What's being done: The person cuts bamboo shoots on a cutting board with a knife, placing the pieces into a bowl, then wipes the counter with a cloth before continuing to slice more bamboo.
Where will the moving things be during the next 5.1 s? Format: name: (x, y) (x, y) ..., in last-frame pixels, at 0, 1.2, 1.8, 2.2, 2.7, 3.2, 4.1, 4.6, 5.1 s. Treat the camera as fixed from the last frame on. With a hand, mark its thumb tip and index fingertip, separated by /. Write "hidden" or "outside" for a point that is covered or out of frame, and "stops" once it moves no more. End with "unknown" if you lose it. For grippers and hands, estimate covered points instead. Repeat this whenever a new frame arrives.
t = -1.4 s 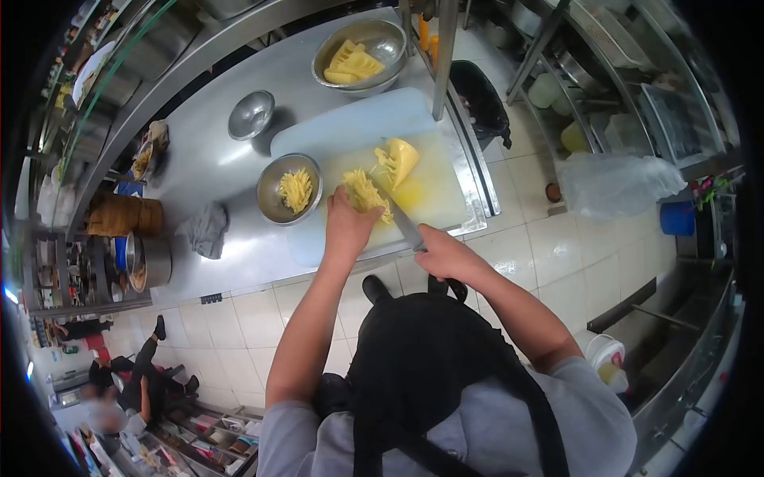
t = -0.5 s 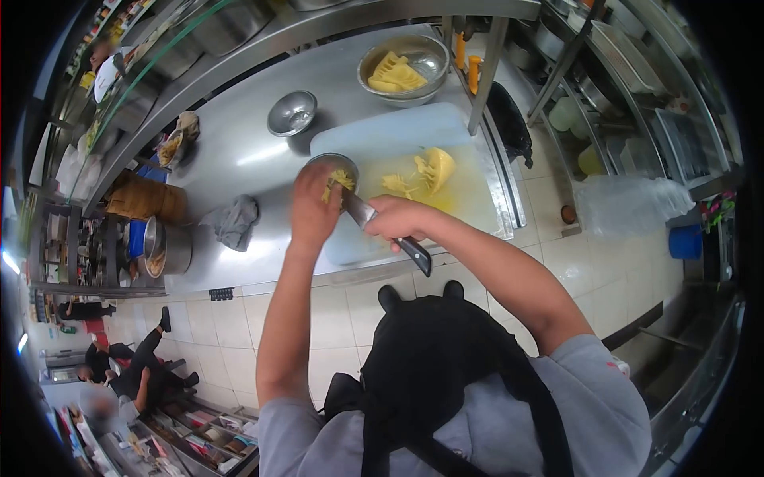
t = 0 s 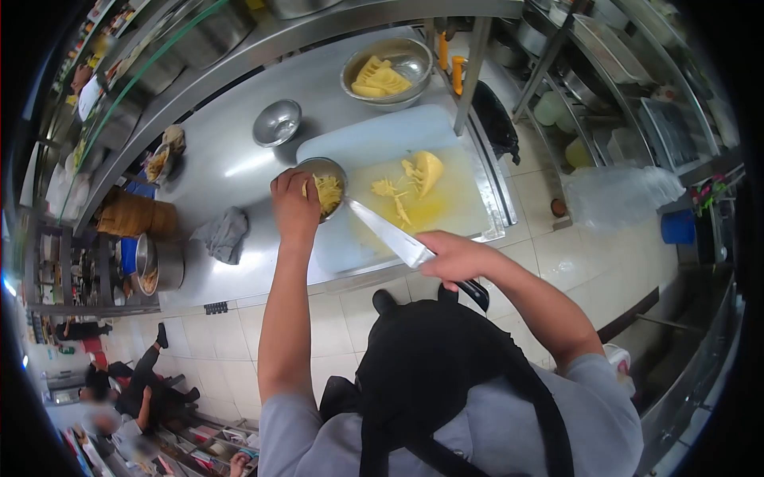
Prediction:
black-handled knife: (412, 250) (447, 253) (397, 235) (448, 245) (482, 243) (467, 222) (483, 234) (460, 217) (465, 221)
bamboo shoot chunk: (426, 171) (426, 171) (426, 171) (426, 171) (425, 182) (425, 188) (427, 186) (430, 198) (430, 194)
small bunch of bamboo strips: (389, 193) (409, 210) (339, 181) hidden hidden hidden hidden hidden hidden
left hand: (309, 181)/(308, 177) (401, 218)/(397, 199) (340, 193)/(333, 171) (372, 195)/(375, 166) (423, 180)/(420, 170) (421, 186)/(418, 159) (425, 185)/(428, 170) (424, 201)/(435, 189) (424, 198)/(434, 185)
right hand: (424, 268)/(414, 256) (458, 266)/(453, 258) (414, 251)/(411, 241) (463, 268)/(460, 251) (488, 266)/(487, 249) (485, 246)/(482, 234) (495, 264)/(497, 250) (481, 254)/(480, 239) (490, 259)/(489, 243)

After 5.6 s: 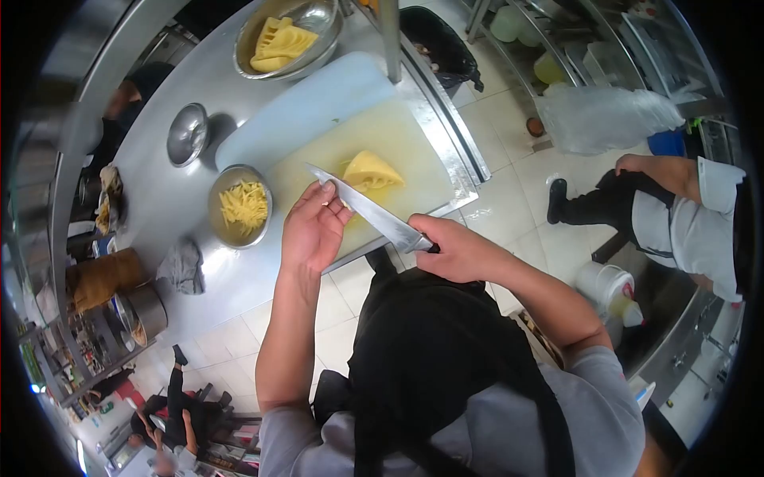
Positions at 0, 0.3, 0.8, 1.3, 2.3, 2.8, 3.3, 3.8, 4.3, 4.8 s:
black-handled knife: (394, 229) (374, 227) (440, 192) (430, 209) (428, 211) (430, 209) (424, 210) (417, 206) (418, 204) (412, 201)
left hand: (326, 185)/(335, 177) (222, 201)/(236, 192) (344, 193)/(342, 176) (379, 181)/(385, 168) (378, 180)/(383, 167) (376, 180)/(382, 167) (374, 180)/(379, 166) (369, 182)/(372, 166) stops
right hand: (419, 256)/(408, 237) (407, 260)/(392, 239) (464, 230)/(463, 214) (468, 256)/(462, 235) (466, 253)/(459, 236) (467, 253)/(462, 235) (459, 251)/(456, 236) (453, 246)/(449, 233) (454, 246)/(450, 230) (444, 236)/(441, 222)

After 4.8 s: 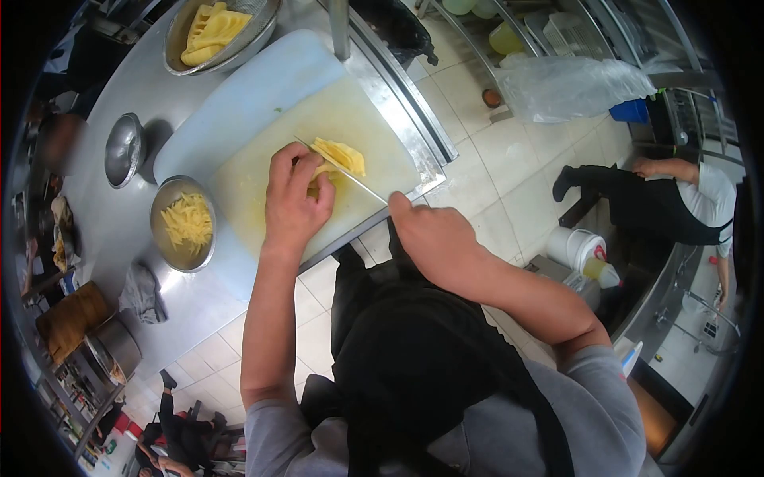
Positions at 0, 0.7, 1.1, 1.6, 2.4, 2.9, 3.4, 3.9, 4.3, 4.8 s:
black-handled knife: (372, 193) (387, 212) (424, 214) (411, 197) (402, 211) (402, 212) (411, 220) (419, 228) (385, 206) (378, 205)
bamboo shoot chunk: (318, 166) (291, 167) (271, 168) stops
left hand: (320, 177)/(319, 160) (328, 156)/(343, 140) (328, 179)/(337, 169) (336, 181)/(337, 172) unknown
right hand: (414, 229)/(409, 213) (435, 251)/(429, 236) (458, 258)/(459, 238) (447, 244)/(443, 225) (441, 262)/(438, 246) (440, 260)/(438, 244) (450, 269)/(449, 252) (456, 276)/(454, 256) (426, 248)/(423, 232) (420, 248)/(416, 233)

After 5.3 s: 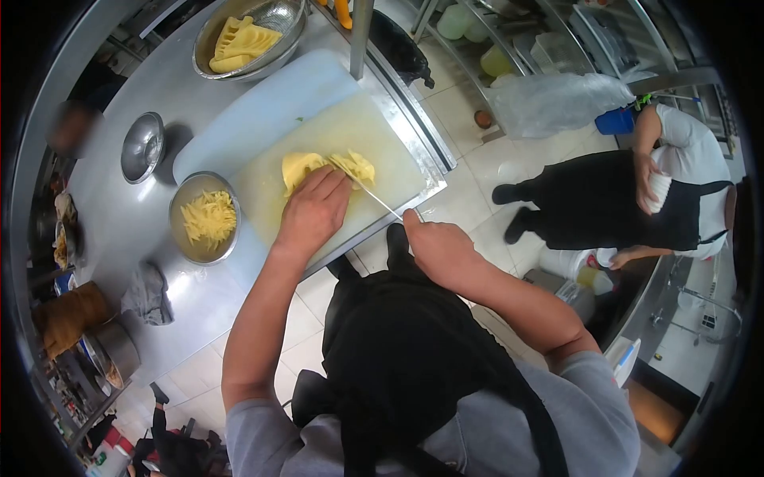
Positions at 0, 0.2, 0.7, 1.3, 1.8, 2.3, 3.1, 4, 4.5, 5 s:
black-handled knife: (387, 207) (389, 211) (391, 210) (387, 213) (394, 219) (386, 219) (392, 209) (443, 229) (420, 204) (402, 202)
left hand: (344, 193)/(347, 184) (342, 194)/(345, 186) (343, 195)/(346, 187) (335, 201)/(335, 193) (330, 193)/(330, 186) (313, 184)/(314, 183) (347, 204)/(358, 187) (318, 205)/(310, 181) (355, 203)/(355, 190) (349, 209)/(350, 195)
right hand: (427, 244)/(421, 230) (427, 246)/(420, 230) (430, 247)/(426, 232) (426, 249)/(420, 233) (428, 253)/(424, 238) (424, 254)/(421, 241) (435, 241)/(426, 219) (475, 258)/(472, 240) (463, 226)/(447, 205) (454, 222)/(443, 210)

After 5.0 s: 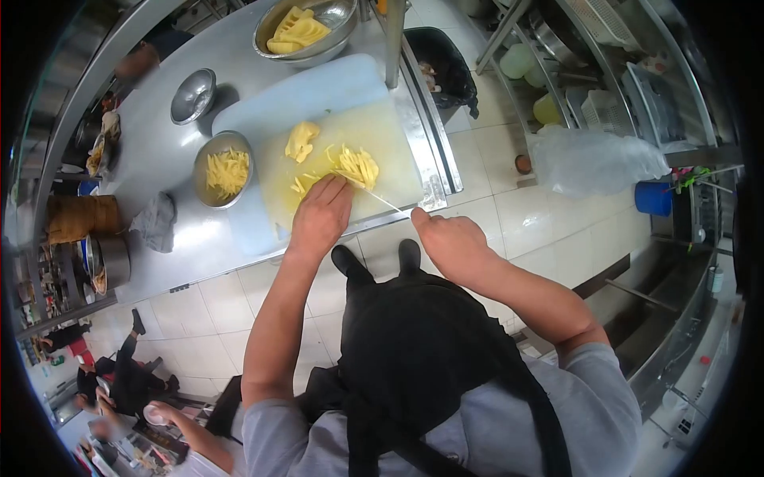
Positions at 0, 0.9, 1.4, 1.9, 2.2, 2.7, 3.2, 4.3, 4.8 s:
black-handled knife: (393, 206) (417, 217) (417, 211) (389, 215) (284, 203) (315, 186) (449, 157) (447, 134) (447, 134)
grey cloth: (155, 222) (155, 222) (155, 222) (155, 222) (155, 222) (155, 222) (155, 222) (159, 210) (192, 229)
bunch of sliced bamboo: (356, 167) (356, 167) (351, 169) (332, 167) (231, 166) (218, 172) hidden hidden hidden
left hand: (345, 200)/(349, 187) (339, 198)/(337, 188) (357, 186)/(338, 173) (340, 172)/(322, 157) (234, 166)/(223, 157) (209, 180)/(212, 189) (307, 217)/(300, 227) (166, 213)/(166, 217) (198, 234)/(196, 243)
right hand: (437, 239)/(429, 224) (460, 251)/(452, 234) (434, 230)/(423, 216) (407, 236)/(398, 222) (300, 220)/(297, 210) (361, 209)/(348, 188) (464, 197)/(464, 176) (439, 112)/(446, 112) outside

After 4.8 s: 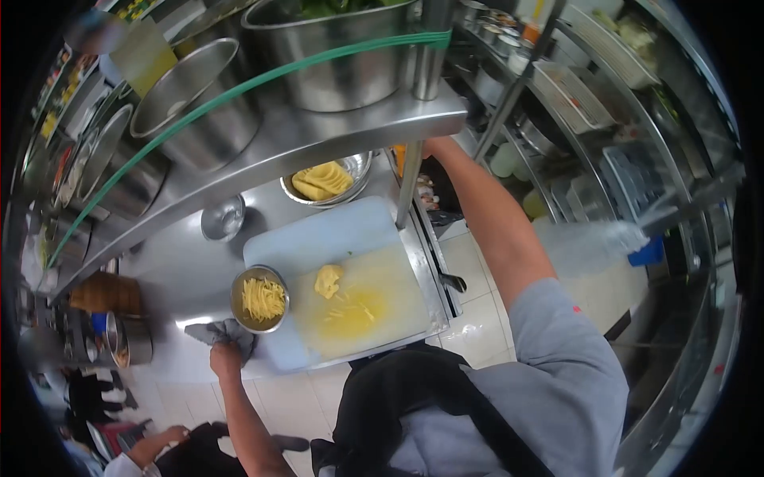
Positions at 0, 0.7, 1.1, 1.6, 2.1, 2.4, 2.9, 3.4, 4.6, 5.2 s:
small orange-handled knife: (402, 156) (487, 187) (455, 216) (423, 210) stops
large orange-handled knife: (387, 141) (387, 141) (387, 141) hidden hidden hidden (566, 268) (460, 338) (400, 345) (370, 357)
grey cloth: (224, 336) (241, 345) (241, 344) (229, 332) (226, 330) (225, 324) (237, 333) stops
few leftover bamboo strips: (347, 310) (347, 310) (347, 310) (347, 310) (347, 310) (347, 310) (347, 310) (347, 310) (355, 310) (308, 318)
left hand: (230, 342)/(227, 348) (241, 343)/(239, 341) (242, 345)/(241, 350) (252, 335)/(247, 335) (252, 332)/(245, 334) (250, 329)/(241, 329) (310, 355)/(304, 348) (435, 323)/(445, 331) (340, 308)/(347, 294) (301, 328)/(299, 312)
right hand: (401, 145)/(406, 137) (531, 181)/(531, 174) (480, 209)/(484, 203) (432, 142)/(433, 138) (396, 111)/(389, 107) (436, 96)/(431, 89) (607, 356)/(623, 334) (538, 402)/(532, 387) (427, 374)/(414, 352) (392, 383)/(376, 360)

